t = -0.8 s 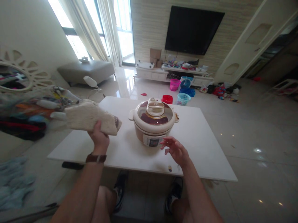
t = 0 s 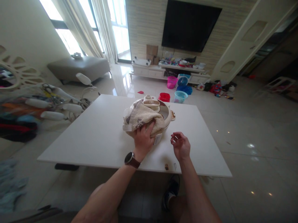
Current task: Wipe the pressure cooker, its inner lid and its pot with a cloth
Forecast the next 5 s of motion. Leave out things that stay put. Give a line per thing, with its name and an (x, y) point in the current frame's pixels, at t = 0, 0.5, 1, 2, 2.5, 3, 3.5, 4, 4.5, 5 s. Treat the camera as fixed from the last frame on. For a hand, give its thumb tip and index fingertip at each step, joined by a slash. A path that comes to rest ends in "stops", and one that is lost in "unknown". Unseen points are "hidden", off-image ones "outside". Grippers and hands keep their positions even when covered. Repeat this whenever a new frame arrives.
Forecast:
beige cloth with brown pattern: (143, 119) (123, 115) (141, 122) (123, 121) (123, 122) (125, 116) (124, 115) (125, 121) (127, 125) (136, 138)
left hand: (152, 133)/(152, 121) (133, 118)/(130, 114) (152, 137)/(151, 128) (131, 124)/(127, 120) (133, 126)/(130, 123) (133, 121)/(131, 118) (130, 118)/(128, 116) (131, 121)/(129, 118) (133, 126)/(129, 122) (145, 141)/(142, 136)
right hand: (180, 134)/(175, 134) (168, 134)/(167, 131) (167, 134)/(167, 130) (167, 135)/(166, 131) (166, 136)/(166, 131) (165, 136)/(165, 131) stops

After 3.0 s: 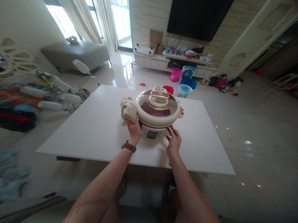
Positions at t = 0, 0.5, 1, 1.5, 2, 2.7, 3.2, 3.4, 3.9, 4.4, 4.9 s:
beige cloth with brown pattern: (129, 110) (127, 108) (128, 115) (130, 119) (140, 133) (144, 137) (130, 121) (130, 120) (131, 123) (142, 111) (141, 107)
left hand: (137, 115)/(135, 112) (134, 112)/(131, 109) (135, 115)/(132, 112) (137, 120)/(133, 116) (149, 137)/(146, 132) (148, 135)/(142, 131) (133, 119)/(130, 116) (134, 117)/(132, 114) (135, 121)/(133, 118) (158, 129)/(156, 119) (153, 122)/(151, 112)

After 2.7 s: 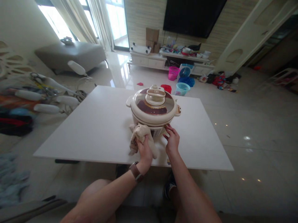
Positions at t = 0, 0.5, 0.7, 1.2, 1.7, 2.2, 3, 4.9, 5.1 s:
beige cloth with brown pattern: (141, 137) (127, 121) (127, 120) (128, 123) (138, 111) (137, 107) (126, 115) (156, 139) (156, 139)
left hand: (145, 135)/(139, 130) (130, 119)/(127, 116) (130, 117)/(128, 114) (132, 121)/(130, 118) (155, 128)/(152, 118) (150, 121)/(148, 112) (130, 113)/(126, 108) (143, 130)/(150, 129) (145, 131)/(152, 131)
right hand: (168, 130)/(167, 128) (168, 130)/(166, 128) (168, 130)/(166, 129) (168, 130)/(166, 129) (168, 131)/(166, 129) (168, 131)/(166, 130) (168, 130)/(166, 130) (177, 131)/(177, 132) (178, 130)/(170, 133)

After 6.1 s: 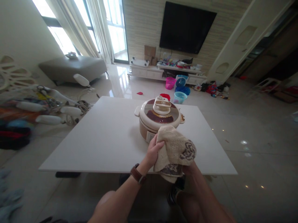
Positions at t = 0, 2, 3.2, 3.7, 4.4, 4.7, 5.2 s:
beige cloth with brown pattern: (173, 152) (172, 140) (167, 147) (177, 140) (166, 146) (176, 141) (183, 130)
left hand: (164, 142)/(164, 137) (142, 126)/(141, 122) stops
right hand: (180, 147)/(176, 146) (168, 140)/(168, 137) (165, 147)/(167, 146) (178, 138)/(177, 137) (166, 146)/(168, 141) (180, 139)/(180, 137) (177, 132)/(178, 129)

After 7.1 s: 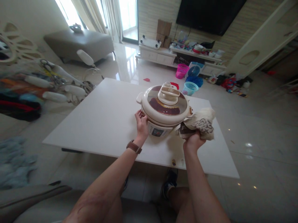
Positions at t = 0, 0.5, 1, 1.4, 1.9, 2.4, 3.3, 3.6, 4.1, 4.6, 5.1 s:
beige cloth with brown pattern: (198, 125) (202, 139) stops
left hand: (146, 115)/(141, 110) (145, 116)/(140, 112) (164, 133)/(148, 122) (165, 137)/(149, 123) (159, 139)/(141, 123) (156, 133)/(144, 114) (152, 121)/(145, 111) stops
right hand: (196, 129)/(201, 127) (208, 139)/(212, 140) (198, 121)/(195, 117) (198, 123)/(194, 118) (197, 128)/(194, 130) (191, 121)/(190, 122) (189, 123)/(188, 125) (187, 124)/(185, 124) (178, 125)/(188, 121) stops

